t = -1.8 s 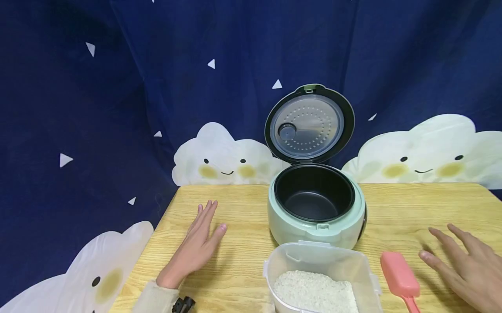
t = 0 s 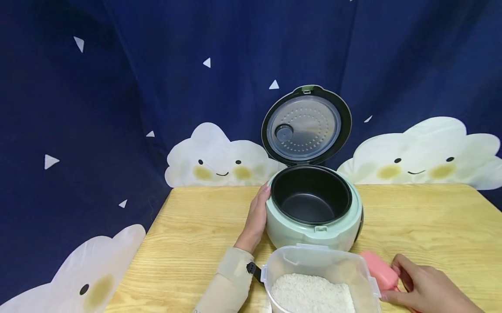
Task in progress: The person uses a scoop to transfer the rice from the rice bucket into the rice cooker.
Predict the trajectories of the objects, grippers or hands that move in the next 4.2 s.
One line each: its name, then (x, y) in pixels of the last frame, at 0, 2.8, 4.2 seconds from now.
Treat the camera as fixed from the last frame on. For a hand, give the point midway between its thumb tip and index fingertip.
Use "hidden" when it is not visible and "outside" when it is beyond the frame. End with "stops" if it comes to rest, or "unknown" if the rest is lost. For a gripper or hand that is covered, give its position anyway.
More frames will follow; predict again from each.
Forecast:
pink plastic scoop: (381, 273) (407, 254) (352, 259)
right hand: (388, 284) (412, 266) (372, 255)

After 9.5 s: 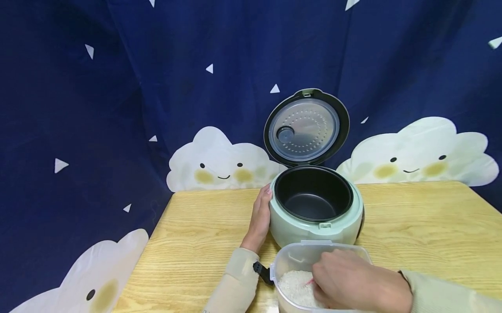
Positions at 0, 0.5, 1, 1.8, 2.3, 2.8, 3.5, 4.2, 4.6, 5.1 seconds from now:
pink plastic scoop: hidden (312, 290) (311, 289) (311, 290) (312, 290) (313, 288) (309, 287) (303, 280) (305, 277) (313, 268)
right hand: (326, 287) (326, 287) (326, 286) (325, 285) (326, 286) (327, 288) (322, 286) (322, 278) (322, 275) (332, 267)

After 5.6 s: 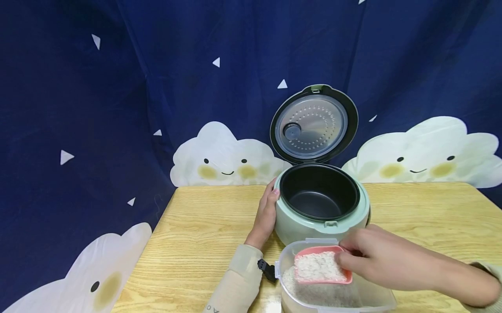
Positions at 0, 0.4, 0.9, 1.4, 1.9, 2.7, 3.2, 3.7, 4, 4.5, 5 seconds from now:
pink plastic scoop: (326, 265) (334, 256) (337, 234) (337, 201) (335, 187) (332, 180) (331, 179) (330, 174) (330, 177) (330, 186) (329, 198)
right hand: (344, 265) (352, 257) (353, 239) (355, 209) (350, 194) (348, 182) (344, 181) (345, 180) (348, 181) (352, 190) (354, 204)

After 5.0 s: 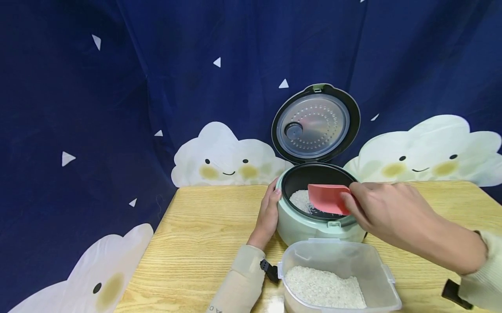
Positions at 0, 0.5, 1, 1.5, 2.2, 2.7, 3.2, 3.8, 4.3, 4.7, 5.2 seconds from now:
pink plastic scoop: (332, 198) (332, 217) (339, 248) (343, 269) (343, 281) (340, 289) (337, 294) (335, 295) (333, 294) stops
right hand: (357, 203) (357, 221) (360, 249) (357, 265) (360, 276) (351, 280) (344, 284) (341, 286) (340, 287) stops

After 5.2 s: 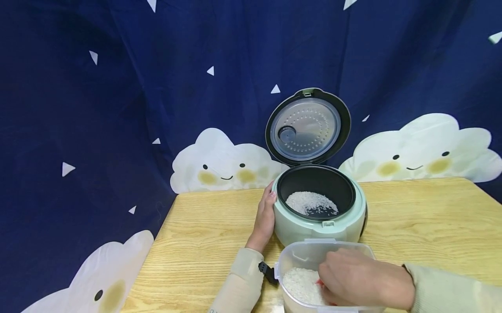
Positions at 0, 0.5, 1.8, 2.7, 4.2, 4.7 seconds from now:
pink plastic scoop: (325, 291) (321, 291) (320, 287) (320, 287) (319, 286) (315, 284)
right hand: (334, 288) (330, 290) (328, 287) (329, 288) (325, 289) (321, 287)

